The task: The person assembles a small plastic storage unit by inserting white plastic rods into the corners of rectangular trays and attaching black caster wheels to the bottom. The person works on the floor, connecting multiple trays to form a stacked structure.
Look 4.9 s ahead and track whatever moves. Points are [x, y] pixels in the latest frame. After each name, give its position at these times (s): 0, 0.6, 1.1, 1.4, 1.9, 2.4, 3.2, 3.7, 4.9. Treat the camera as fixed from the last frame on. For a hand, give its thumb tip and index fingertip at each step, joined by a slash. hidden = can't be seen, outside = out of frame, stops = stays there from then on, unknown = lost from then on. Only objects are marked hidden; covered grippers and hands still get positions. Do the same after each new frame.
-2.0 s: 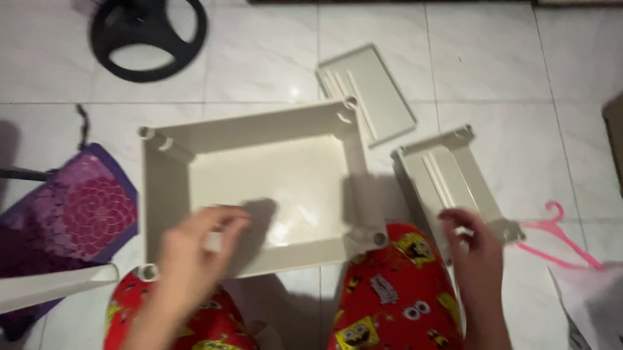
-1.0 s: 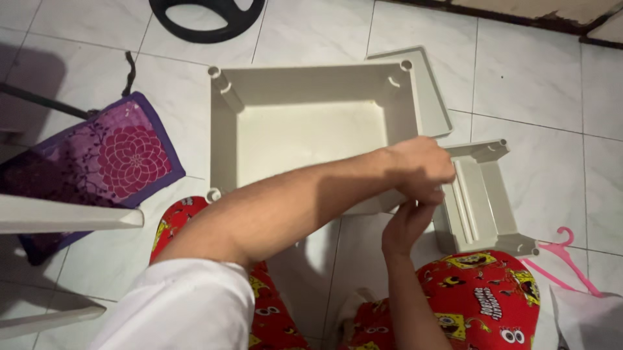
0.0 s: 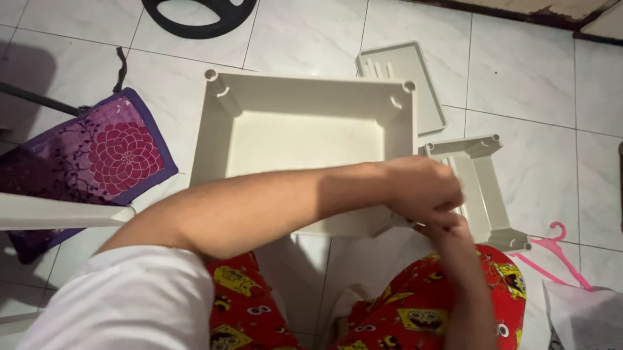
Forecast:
beige plastic tray: [307, 151] [309, 157] [305, 161] [307, 164] [304, 164] [301, 168] [300, 169] [297, 169] [303, 181]
left hand: [452, 220]/[433, 208] [421, 104]/[423, 94] [416, 108]/[418, 99] [417, 107]/[419, 92] [441, 136]/[416, 121] [442, 137]/[415, 125] [420, 138]/[417, 133] [423, 137]/[421, 127] [437, 121]/[416, 130]
right hand: [422, 220]/[413, 215] [406, 127]/[400, 118] [404, 124]/[392, 120] [394, 130]/[389, 124] [409, 133]/[396, 123] [408, 140]/[398, 125] [399, 143]/[392, 130] [395, 142]/[387, 129] [397, 134]/[382, 131]

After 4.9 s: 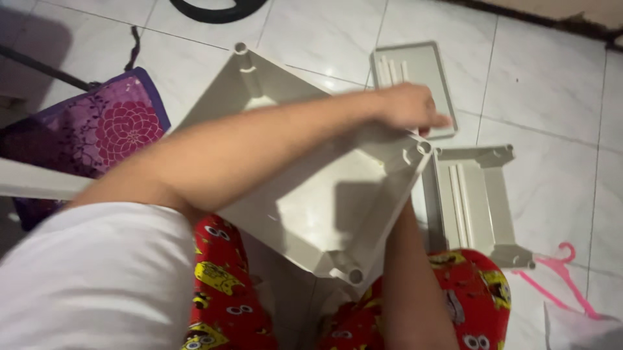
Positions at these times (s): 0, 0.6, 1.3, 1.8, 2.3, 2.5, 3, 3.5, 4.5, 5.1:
beige plastic tray: [302, 175] [341, 159] [367, 168] [358, 174] [336, 169] [336, 169] [338, 166] [337, 167] [321, 184] [298, 182]
beige tray with caster wheels: hidden hidden [261, 182] [255, 189] [245, 183] [245, 183] [257, 178] [270, 179] hidden hidden
white plastic rod: hidden hidden [261, 120] [255, 120] [241, 127] [241, 127] [241, 127] [241, 127] hidden hidden
left hand: [445, 125]/[422, 132] [261, 106]/[253, 75] [298, 117]/[309, 118] [301, 123]/[302, 127] [267, 159]/[256, 138] [285, 250]/[274, 216] [289, 224]/[277, 217] [240, 188]/[247, 183] [465, 118]/[453, 102] [427, 128]/[423, 124]
right hand: [405, 134]/[390, 129] [445, 20]/[443, 14] [275, 102]/[289, 104] [271, 105]/[285, 105] [272, 203]/[266, 189] [260, 266]/[250, 241] [263, 233]/[246, 222] [254, 256]/[242, 227] [420, 142]/[416, 129] [394, 152]/[388, 145]

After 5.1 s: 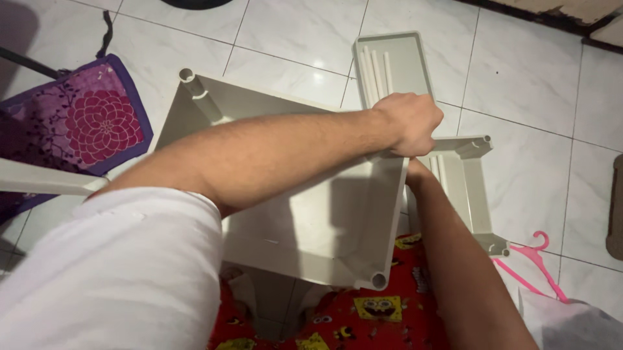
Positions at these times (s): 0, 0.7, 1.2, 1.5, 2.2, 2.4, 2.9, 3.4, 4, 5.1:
beige plastic tray: [287, 190] [284, 196] [275, 202] [272, 203] [271, 204] [264, 195] [273, 181] [308, 124] [265, 101] [307, 108]
beige tray with caster wheels: hidden hidden hidden hidden hidden hidden hidden hidden [224, 195] [256, 194]
left hand: [419, 140]/[414, 135] [425, 141]/[417, 136] [406, 150]/[401, 142] [405, 151]/[402, 142] [405, 149]/[394, 146] [401, 136]/[391, 134] [409, 83]/[401, 74] [324, 342]/[328, 344] [319, 202]/[308, 192] [326, 215]/[329, 201]
right hand: [383, 156]/[377, 148] [386, 152]/[378, 145] [369, 162]/[360, 154] [367, 161]/[357, 152] [372, 153]/[359, 145] [380, 140]/[367, 131] [374, 134]/[373, 124] [357, 165]/[362, 157] [308, 223]/[324, 199] [297, 221]/[310, 220]

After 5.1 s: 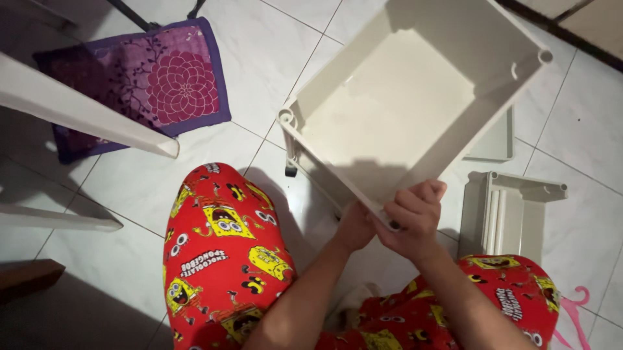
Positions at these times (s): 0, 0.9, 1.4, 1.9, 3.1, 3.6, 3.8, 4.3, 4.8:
beige plastic tray: [409, 107] [483, 100] [610, 226] outside [427, 206] [438, 217] [456, 208] [490, 205] [490, 205]
beige tray with caster wheels: [316, 180] [354, 163] [393, 160] [394, 155] [336, 110] [353, 139] [359, 150] [372, 161] [372, 161]
white plastic rod: hidden hidden [542, 151] [542, 151] [542, 151] [542, 151] [542, 151] [542, 151] [513, 129]
white plastic rod: hidden [354, 215] [369, 215] [368, 203] [251, 66] [295, 154] [324, 210] [390, 251] [390, 251]
left hand: [384, 214]/[388, 201] [362, 201]/[354, 212] [363, 201]/[356, 213] [352, 192]/[350, 204] [260, 70]/[252, 73] [278, 173]/[272, 177] [301, 220]/[295, 227] [359, 242]/[363, 245] [513, 145]/[546, 128]
right hand: [371, 214]/[388, 216] [458, 183]/[477, 212] unknown

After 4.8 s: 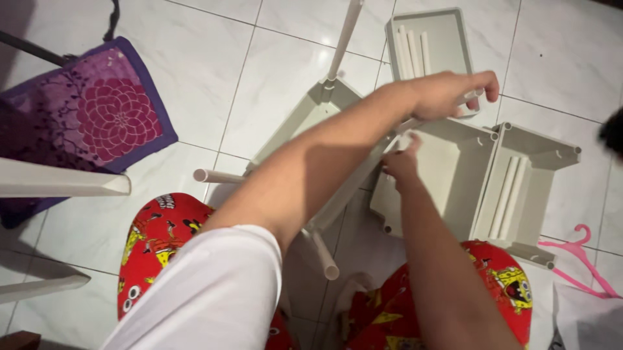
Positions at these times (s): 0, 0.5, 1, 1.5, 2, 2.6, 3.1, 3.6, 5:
beige tray with caster wheels: [307, 131] [314, 151] [308, 157] [311, 164] [308, 163] [304, 157] [300, 160] [302, 157] [320, 162]
white plastic rod: [443, 107] [434, 98] [434, 121] [417, 117] [415, 114] [439, 123] [414, 117] [445, 75] [408, 176]
left hand: [460, 115]/[491, 91] [481, 82]/[463, 105] [500, 130]/[477, 130] [470, 60]/[457, 103] [466, 58]/[450, 102] [493, 139]/[496, 112] [477, 64]/[443, 108] [598, 46]/[576, 35] [277, 249]/[306, 225]
right hand: [382, 159]/[407, 135] [377, 152]/[399, 127] [374, 157]/[393, 132] [375, 151]/[395, 129] [374, 157]/[392, 135] [369, 160]/[383, 136] [367, 157]/[380, 137] [373, 162]/[381, 144] [398, 190]/[410, 187]

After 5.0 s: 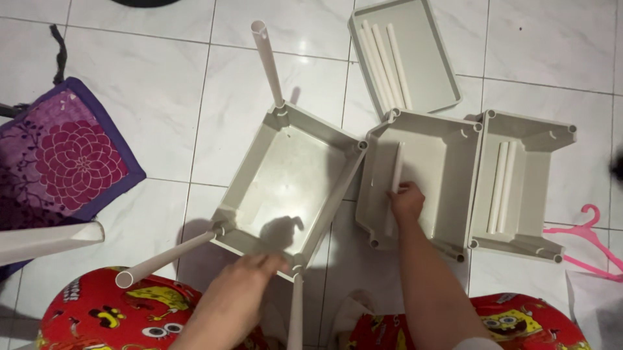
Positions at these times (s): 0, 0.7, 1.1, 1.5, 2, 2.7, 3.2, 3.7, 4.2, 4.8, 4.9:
beige tray with caster wheels: [289, 190] [284, 199] [259, 218] [274, 167] [279, 153] [249, 164] [252, 157] [253, 125] [216, 200] stops
white plastic rod: [396, 180] [365, 207] [331, 236] stops
white plastic rod: [296, 311] [295, 319] [283, 336] [304, 266] [333, 224] [328, 210] [310, 218] [308, 192] [344, 165] [394, 187] [398, 189]
left hand: [252, 298]/[283, 264] outside outside/[288, 337] [306, 261]/[301, 256] [310, 224]/[309, 241] [326, 213]/[324, 211] [297, 230]/[295, 222] [361, 210]/[352, 208] [346, 186]/[341, 181] [110, 307]/[122, 277] [79, 301]/[91, 271]
right hand: [389, 194]/[401, 188] [343, 251]/[331, 215] [300, 307]/[292, 291] [314, 235]/[313, 235] [311, 213]/[319, 212] [320, 219]/[322, 213] [328, 207]/[317, 201] [301, 214]/[313, 205] [355, 196]/[333, 190] [392, 218]/[400, 204] [390, 216]/[402, 206]

